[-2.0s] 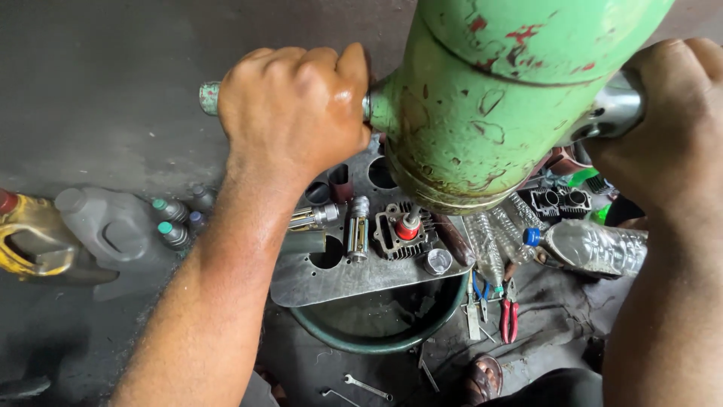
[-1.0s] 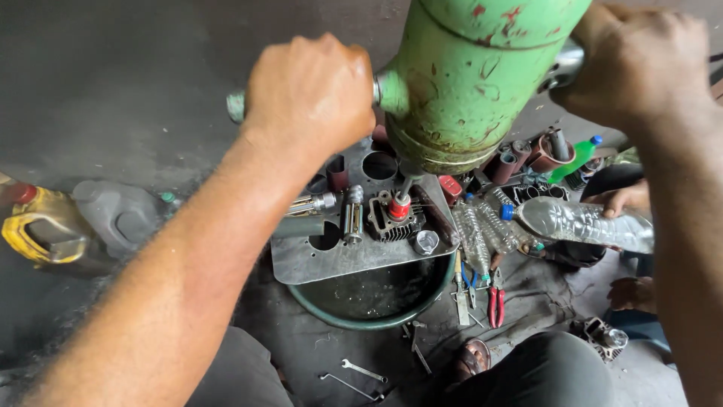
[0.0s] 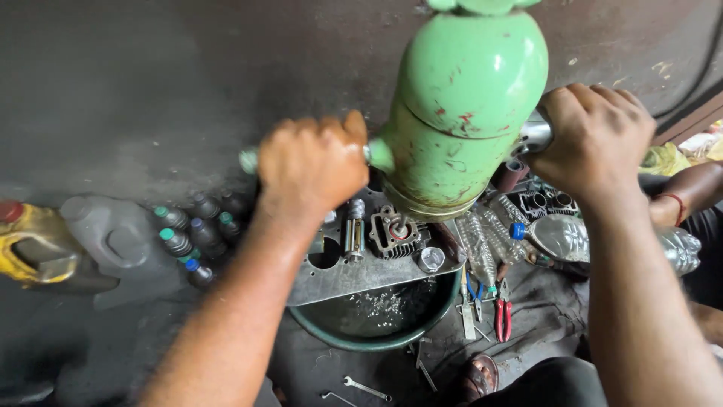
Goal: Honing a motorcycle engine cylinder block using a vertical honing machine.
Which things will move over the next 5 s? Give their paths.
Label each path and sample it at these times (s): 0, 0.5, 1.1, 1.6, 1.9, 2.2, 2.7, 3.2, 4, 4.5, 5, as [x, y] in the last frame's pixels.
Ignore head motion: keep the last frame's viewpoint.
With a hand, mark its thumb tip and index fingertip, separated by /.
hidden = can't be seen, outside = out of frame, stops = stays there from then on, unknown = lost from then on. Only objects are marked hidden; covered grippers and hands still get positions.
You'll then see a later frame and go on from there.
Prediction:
green honing machine with side handles: [461, 113] [471, 77] [470, 75] [461, 122] [475, 84] [486, 68] [473, 102] [484, 99] [474, 94] [486, 106] [490, 81]
left hand: [347, 132]/[343, 140] [333, 135]/[328, 126] [339, 99]/[336, 79] [355, 158]/[351, 159] [354, 147]/[348, 136] [334, 102]/[335, 93] [341, 123]/[338, 109] [367, 157]/[362, 155] [351, 129]/[340, 106] [371, 151]/[368, 147] [358, 118]/[353, 107]
right hand: [553, 125]/[556, 114] [570, 97]/[578, 58] [559, 117]/[583, 96] [535, 123]/[541, 115] [537, 98]/[562, 74] [564, 97]/[589, 54] [528, 135]/[569, 114] [524, 101]/[549, 84] [548, 128]/[572, 114] [524, 104]/[554, 88] [547, 104]/[565, 64]

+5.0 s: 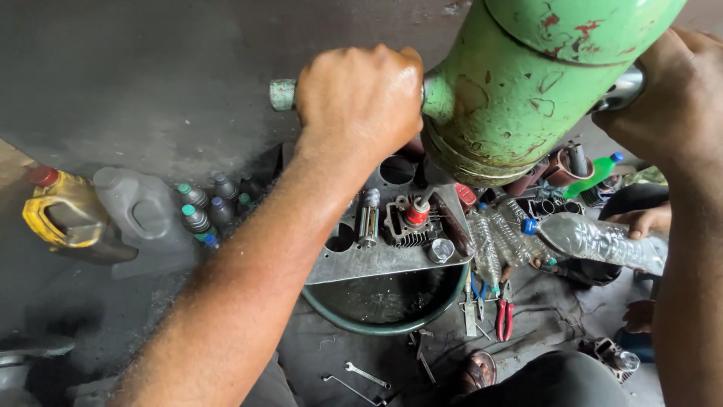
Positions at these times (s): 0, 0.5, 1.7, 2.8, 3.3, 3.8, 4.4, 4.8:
green honing machine with side handles: [533, 68] [540, 68] [540, 57] [530, 93] [555, 82] [536, 59] [521, 62] [511, 70]
left hand: [391, 97]/[387, 85] [404, 86]/[406, 87] [413, 78]/[414, 77] [438, 74]/[430, 99] [436, 98]/[432, 110] [393, 99]/[393, 97] [389, 96]/[386, 91] [392, 108]/[385, 101]
right hand: [587, 98]/[613, 55] [566, 153]/[628, 128] [425, 200]/[430, 192] [419, 230]/[392, 213] [406, 237]/[385, 213] [571, 106]/[630, 22] [618, 76]/[622, 69] [593, 79]/[608, 75]

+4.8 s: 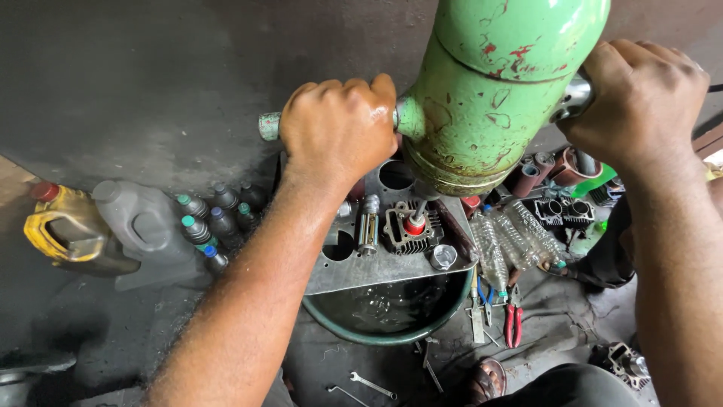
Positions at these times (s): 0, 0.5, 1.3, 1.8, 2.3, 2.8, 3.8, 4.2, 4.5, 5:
green honing machine with side handles: [495, 79] [493, 106] [520, 77] [510, 82] [507, 100] [504, 94] [511, 93] [507, 110] [514, 100] [514, 82]
left hand: [378, 120]/[369, 114] [364, 125]/[370, 139] [392, 108]/[382, 96] [368, 99]/[371, 108] [371, 124]/[372, 137] [388, 132]/[385, 134] [379, 125]/[366, 119] [378, 139]/[379, 154] [405, 142]/[398, 147] [387, 119]/[382, 110]
right hand: [580, 85]/[594, 80] [574, 107]/[575, 94] [574, 87]/[583, 47] [587, 87]/[599, 61] [588, 110]/[597, 98] [562, 91]/[582, 86] [576, 118]/[600, 92] [582, 118]/[588, 101] [549, 99]/[578, 82] [584, 84]/[595, 62]

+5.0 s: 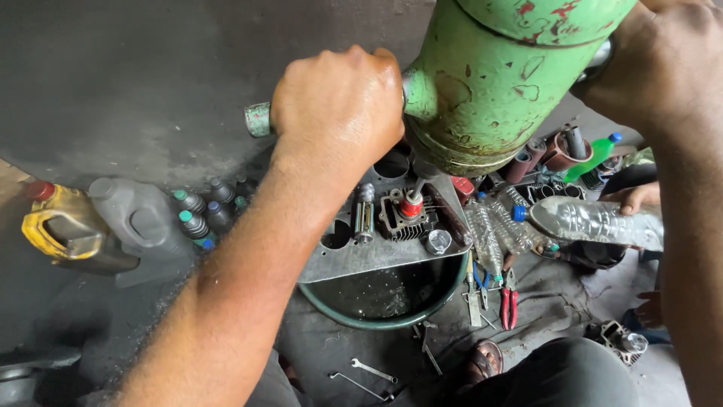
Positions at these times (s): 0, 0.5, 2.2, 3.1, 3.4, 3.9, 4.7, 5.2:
green honing machine with side handles: [505, 57] [498, 63] [492, 63] [505, 60] [509, 53] [526, 57] [517, 49] [492, 53]
red sandpaper honing mandrel: [411, 206] [409, 205] [405, 210] [402, 208] [407, 202] [408, 204] [404, 207] [390, 215]
left hand: [374, 99]/[370, 91] [358, 84]/[361, 92] [362, 92]/[345, 86] [370, 105]/[366, 100] [374, 96]/[371, 89] [387, 96]/[386, 100] [373, 81]/[373, 93] [370, 32]/outside

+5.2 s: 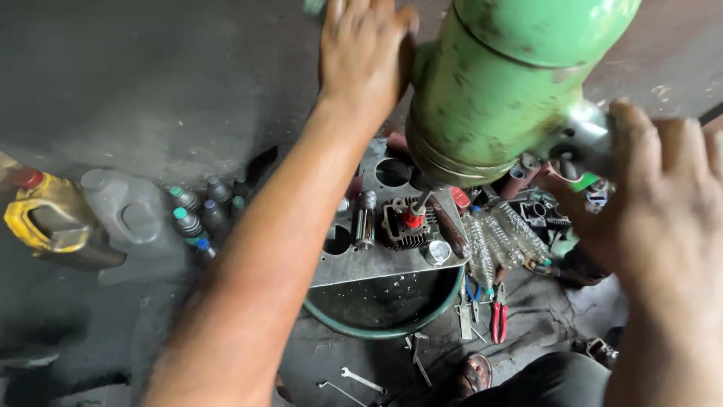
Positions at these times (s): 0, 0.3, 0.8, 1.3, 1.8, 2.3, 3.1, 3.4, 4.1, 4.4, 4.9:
green honing machine with side handles: [506, 74] [588, 45] [472, 51] stops
red sandpaper honing mandrel: [413, 217] [429, 215] [446, 214] [457, 212] [371, 287] [348, 274] stops
large oily plastic bottle with teal cap: hidden hidden [474, 156] [507, 201] [536, 240] [561, 275] [559, 298] [556, 297] [551, 277] [542, 273] [544, 285]
left hand: [390, 48]/[407, 19] [455, 97]/[450, 40] [430, 195]/[432, 168] [455, 244]/[439, 210] [356, 286]/[359, 276] [390, 260]/[380, 247] [424, 272]/[409, 229] [420, 275]/[413, 232] [428, 238]/[407, 202] [418, 248]/[400, 217] [413, 251]/[394, 219]
right hand: [547, 192]/[627, 117] [514, 256]/[504, 211] [422, 174]/[419, 156] [471, 201]/[457, 185] [480, 163]/[482, 149] [521, 253]/[525, 241] [510, 273]/[513, 262] [511, 278]/[509, 262] [508, 254]/[510, 246] [502, 252]/[502, 241] [501, 262]/[499, 246]

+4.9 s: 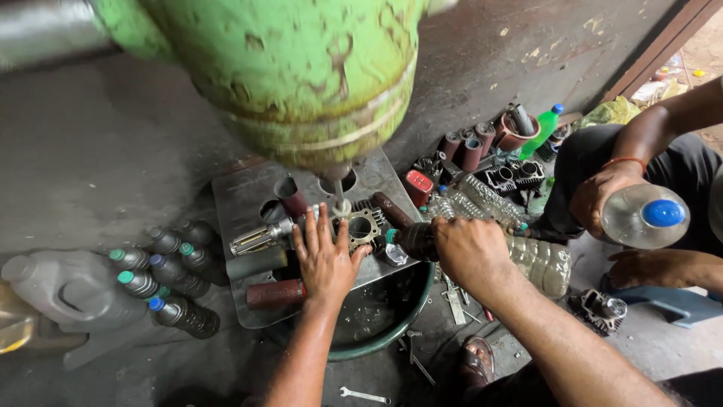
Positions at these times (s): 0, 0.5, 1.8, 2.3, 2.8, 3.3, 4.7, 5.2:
large oily plastic bottle with teal cap: [488, 253] [498, 266] [511, 253] [514, 256] [500, 246] [501, 242] stops
small silver piston: [394, 253] [394, 253] [394, 253] [403, 235] [360, 215] [363, 216] [360, 210] [358, 214]
left hand: [366, 248]/[340, 220] [376, 270]/[359, 237] [361, 222]/[353, 222] [393, 246]/[393, 230] [360, 232]/[356, 204] [360, 218]/[358, 204] [363, 220]/[359, 199] [350, 208]/[348, 200]
right hand: [449, 239]/[446, 222] [459, 252]/[456, 239] [476, 237]/[472, 225] [481, 249]/[478, 236] [464, 234]/[457, 220] [465, 229]/[460, 217] stops

